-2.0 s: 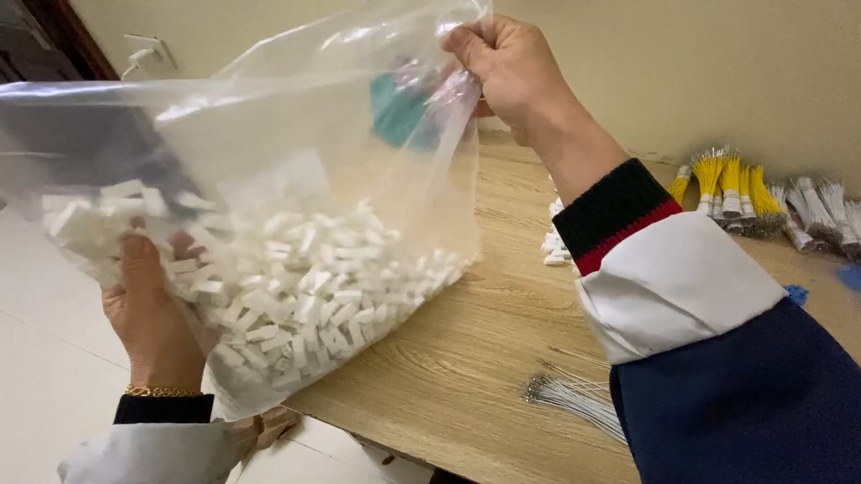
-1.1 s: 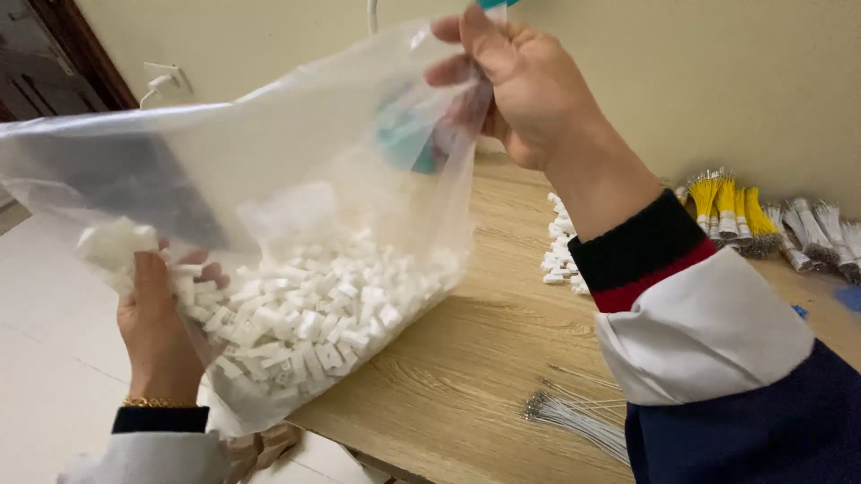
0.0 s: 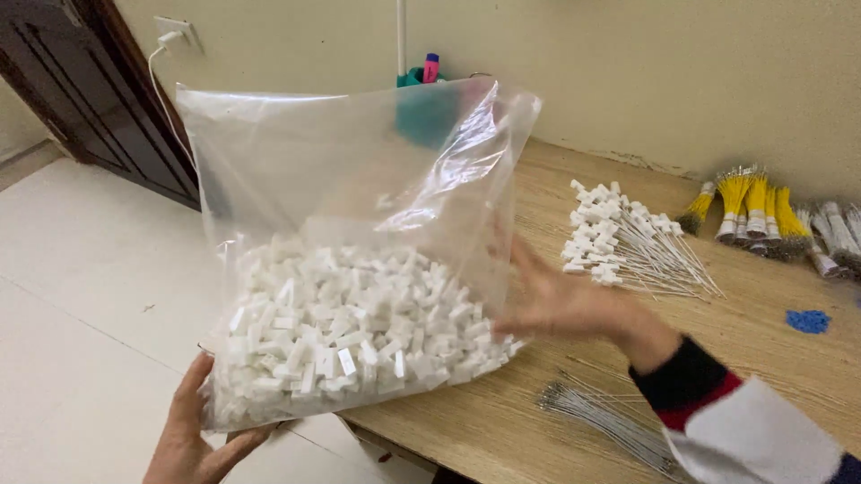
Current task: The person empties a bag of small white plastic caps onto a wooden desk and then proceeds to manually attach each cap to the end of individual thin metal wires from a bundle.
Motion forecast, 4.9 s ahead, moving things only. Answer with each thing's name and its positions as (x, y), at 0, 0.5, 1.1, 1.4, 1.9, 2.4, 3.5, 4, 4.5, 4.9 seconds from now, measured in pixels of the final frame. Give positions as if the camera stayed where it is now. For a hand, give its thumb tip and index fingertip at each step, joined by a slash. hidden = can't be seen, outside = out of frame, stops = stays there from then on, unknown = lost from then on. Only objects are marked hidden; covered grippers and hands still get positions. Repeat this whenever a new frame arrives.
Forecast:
clear plastic bag of white caps: (352, 269) (361, 274) (337, 298) (320, 252) (329, 242) (357, 241) (343, 257) (342, 273) (358, 271) (357, 279)
left hand: (268, 437)/(211, 354) (197, 383)/(189, 373) (93, 342)/(128, 330) (72, 228)/(77, 232) (59, 237)/(74, 234) (330, 318)/(174, 188) (248, 304)/(272, 279) (246, 337)/(254, 320) (311, 354)/(327, 300) (355, 372)/(308, 286)
right hand: (485, 332)/(482, 207) (505, 342)/(503, 357) (531, 344)/(530, 355) (540, 242)/(536, 259) (541, 193)/(529, 210) (500, 182)/(492, 203) (504, 262)/(500, 273) (463, 259)/(452, 248) (456, 270)/(461, 265) (491, 281)/(489, 280)

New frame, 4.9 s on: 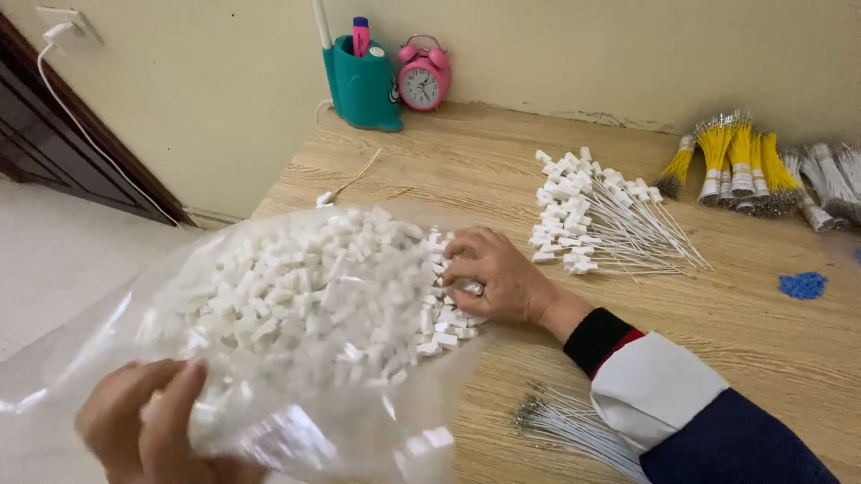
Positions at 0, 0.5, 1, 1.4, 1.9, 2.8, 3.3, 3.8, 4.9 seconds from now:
clear plastic bag of white caps: (276, 329) (263, 305) (255, 302) (252, 300) (254, 305) (252, 303) (251, 302) (253, 303) (6, 434)
handful of loose white plastic caps: hidden hidden hidden (471, 293) (487, 307) (508, 312) (507, 314) (519, 281) (519, 281)
left hand: (261, 477)/(194, 364) (453, 366)/(430, 286) (414, 338)/(383, 289) (397, 351)/(371, 298) (397, 347)/(369, 297) (390, 349)/(370, 295) (387, 346)/(368, 294) (376, 335)/(363, 298) (106, 424)/outside
right hand: (452, 292)/(450, 290) (438, 292)/(436, 286) (463, 271)/(460, 271) (418, 306)/(411, 266) (468, 278)/(468, 276) (482, 286)/(485, 284) (463, 283)/(464, 276) (473, 243)/(478, 216) outside

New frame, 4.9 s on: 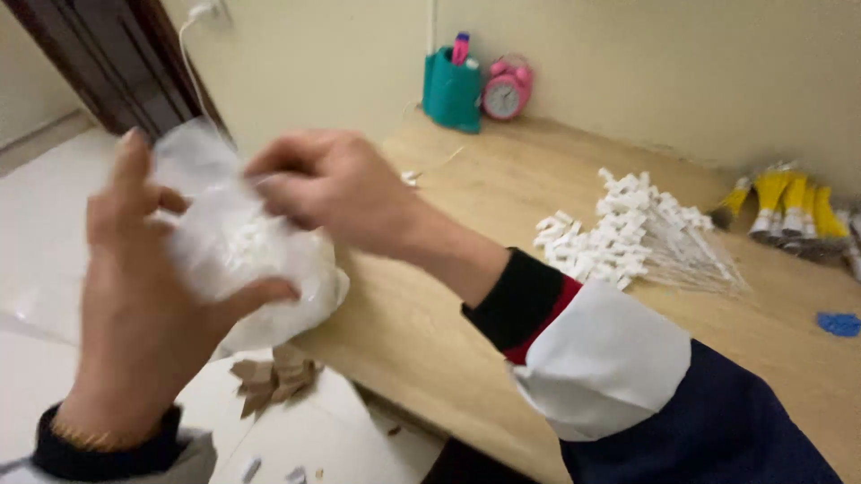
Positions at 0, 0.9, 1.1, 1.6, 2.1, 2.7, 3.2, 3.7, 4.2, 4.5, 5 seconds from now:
clear plastic bag of white caps: (249, 255) (204, 386) (244, 383) (328, 432) (356, 430) hidden hidden hidden hidden hidden hidden
bundle of thin white metal-tipped wires: hidden (596, 394) (600, 388) (599, 374) (629, 344) (611, 381) (643, 342) (651, 291) (656, 253) (659, 251) (661, 246)
left hand: (275, 284)/(143, 161) (157, 336)/(163, 344) (211, 353)/(205, 360) (297, 395)/(297, 392) (260, 409)/(232, 314) (549, 366)/(561, 346) (591, 294)/(599, 281) (636, 293)/(648, 300) (630, 294)/(623, 248) (612, 288)/(605, 242) (611, 302)/(619, 274)
right hand: (261, 182)/(253, 183) (587, 425)/(623, 348) (602, 410)/(611, 376) (621, 388)/(621, 386) (639, 382)/(644, 377) (607, 401)/(623, 398) (637, 366)/(649, 371) (602, 360)/(602, 366) (633, 281)/(652, 269) (639, 269)/(654, 268) (646, 265)/(660, 266)

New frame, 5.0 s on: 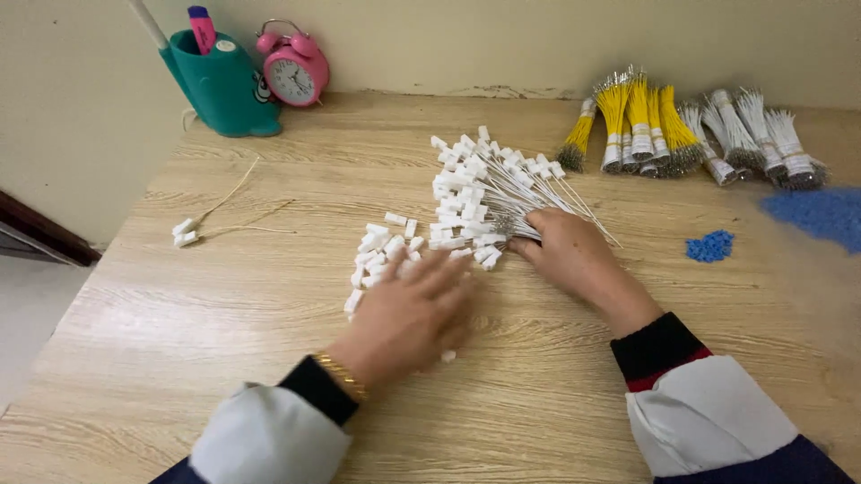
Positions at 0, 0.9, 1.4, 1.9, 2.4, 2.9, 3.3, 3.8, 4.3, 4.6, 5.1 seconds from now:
bundle of thin white metal-tipped wires: (522, 227) (521, 228) (521, 229) (520, 228) (520, 228) (521, 229) (521, 230) (520, 228) (521, 225) (509, 227) (493, 291)
handful of loose white plastic caps: (390, 265) (378, 314) stops
left hand: (472, 328)/(478, 282) (441, 250)/(438, 228) (434, 251)/(429, 234) (430, 249)/(425, 236) (434, 252)/(431, 238) (411, 254)/(406, 241) (437, 244)/(443, 228) (413, 253)/(410, 241) (408, 231)/(404, 213) (433, 274)/(422, 242) (447, 315)/(447, 290)
right hand: (515, 252)/(532, 245) (515, 248)/(528, 241) (516, 250)/(529, 242) (516, 252)/(530, 243) (515, 250)/(528, 243) (516, 248)/(527, 242) (516, 250)/(528, 244) (513, 249)/(528, 245) (507, 248)/(518, 235) (503, 252)/(511, 241) (472, 298)/(496, 317)

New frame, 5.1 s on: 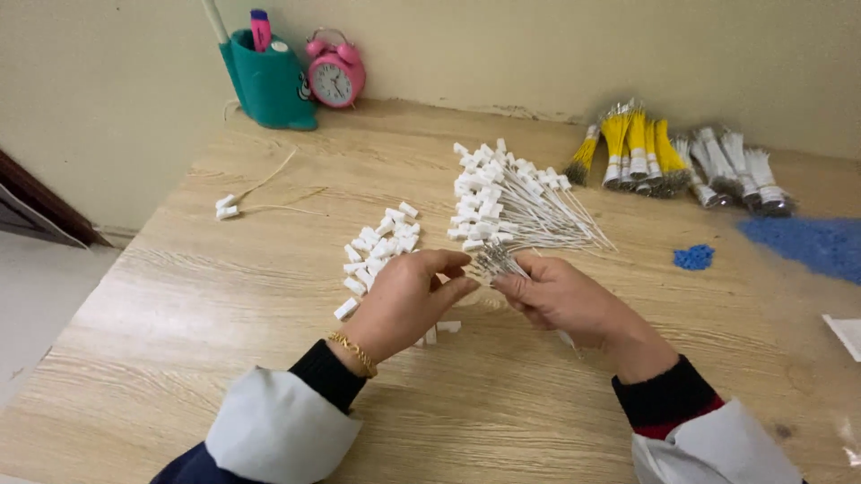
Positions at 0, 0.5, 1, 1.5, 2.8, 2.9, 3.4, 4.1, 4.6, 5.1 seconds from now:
bundle of thin white metal-tipped wires: (511, 268) (512, 287) (507, 284) (525, 281) (549, 273) (546, 276) (539, 275) (541, 276) (537, 277) (529, 282)
small white plastic cap: hidden hidden hidden hidden (470, 268) (475, 271) (480, 282) (477, 279) (480, 282) (488, 289)
left hand: (471, 284)/(469, 266) (440, 226)/(467, 212) (456, 242)/(479, 239) (482, 285)/(482, 291) (459, 266)/(468, 253) (463, 267)/(474, 256) (472, 276)/(483, 265) (469, 276)/(478, 263) (472, 279)/(479, 268) (480, 285)/(486, 276)
right hand: (492, 272)/(511, 291) (491, 295)/(503, 318) (484, 293)/(499, 312) (498, 288)/(515, 312) (518, 282)/(525, 279) (516, 285)/(522, 282) (511, 286)/(518, 294) (519, 289)/(523, 297) (518, 292)/(522, 298) (511, 296)/(516, 298)

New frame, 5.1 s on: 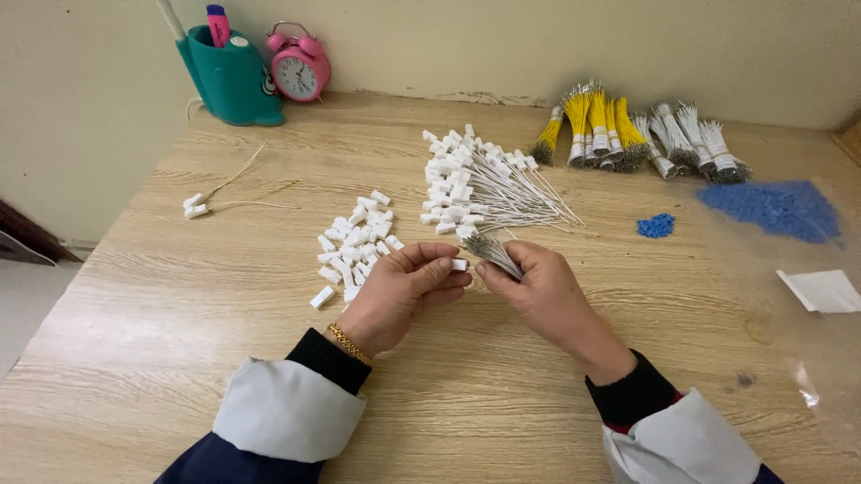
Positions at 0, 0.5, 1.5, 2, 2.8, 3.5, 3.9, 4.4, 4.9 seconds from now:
bundle of thin white metal-tipped wires: (498, 255) (492, 257) (496, 260) (496, 257) (501, 254) (496, 259) (504, 249) (505, 248) (514, 249)
small white plastic cap: hidden hidden hidden (411, 306) hidden hidden hidden hidden (451, 261)
left hand: (451, 262)/(457, 253) (451, 262)/(456, 254) (414, 309)/(410, 287) (413, 323)/(416, 303) (442, 263)/(450, 250) (461, 270)/(461, 268) (461, 269)/(460, 267) (461, 267)/(463, 263) (443, 259)/(456, 247)
right hand: (482, 270)/(487, 272) (474, 269)/(477, 272) (481, 271)/(500, 290) (483, 275)/(494, 285) (481, 265)/(495, 283) (478, 274)/(496, 288) (482, 269)/(493, 274) (478, 266)/(481, 260) (488, 264)/(492, 257)

